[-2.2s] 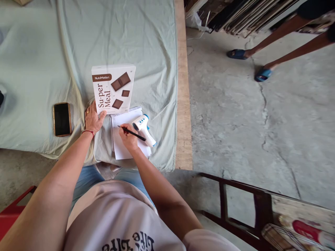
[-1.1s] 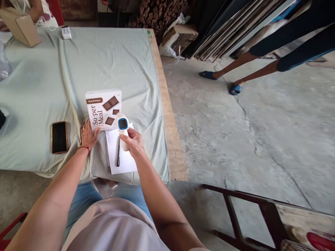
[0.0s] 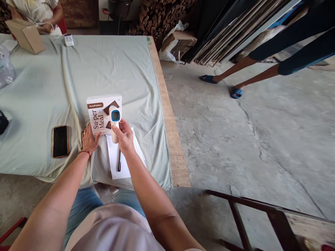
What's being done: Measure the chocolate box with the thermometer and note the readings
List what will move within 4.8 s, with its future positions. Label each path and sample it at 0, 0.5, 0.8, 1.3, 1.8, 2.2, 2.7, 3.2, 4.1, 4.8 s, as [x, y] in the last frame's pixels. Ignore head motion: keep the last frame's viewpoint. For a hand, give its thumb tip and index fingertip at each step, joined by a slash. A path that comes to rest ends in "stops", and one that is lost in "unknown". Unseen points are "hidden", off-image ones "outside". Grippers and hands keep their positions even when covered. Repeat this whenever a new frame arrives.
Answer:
black pen: [119, 160] [119, 160] [119, 160] [119, 160] [110, 159] [124, 154] [119, 155] [122, 155] stops
white and blue infrared thermometer: [115, 121] [117, 122] [117, 123] [136, 140] [138, 143] stops
right hand: [113, 125]/[115, 119] [115, 125]/[115, 121] [116, 125]/[115, 122] [136, 146]/[139, 140] [122, 153]/[120, 154] [117, 150]/[115, 149] stops

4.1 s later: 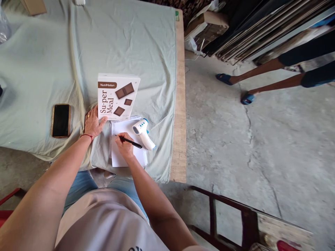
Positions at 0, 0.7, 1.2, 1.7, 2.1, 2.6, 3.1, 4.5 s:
black pen: [130, 142] [129, 142] [129, 142] [130, 142] [131, 143] [122, 144] stops
white and blue infrared thermometer: [143, 132] [143, 132] [143, 132] [143, 132] [143, 132] [141, 128] [141, 127] [127, 106]
right hand: [118, 137]/[117, 137] [117, 137]/[116, 138] [117, 137]/[117, 138] [119, 137]/[118, 138] [121, 136]/[119, 136] [138, 137]/[138, 129] [136, 133]/[134, 131] [125, 110]/[121, 113]

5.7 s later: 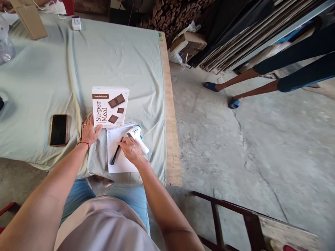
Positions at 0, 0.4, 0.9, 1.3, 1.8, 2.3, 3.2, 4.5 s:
black pen: [117, 151] [126, 150] [122, 150] [121, 151] [121, 151] [122, 151] [122, 150] [122, 163]
right hand: [121, 145]/[116, 144] [117, 145]/[116, 145] [114, 146]/[113, 147] [113, 147]/[112, 148] [113, 147]/[113, 148] [114, 147]/[114, 148] [114, 147]/[114, 148] [117, 157]/[119, 152]

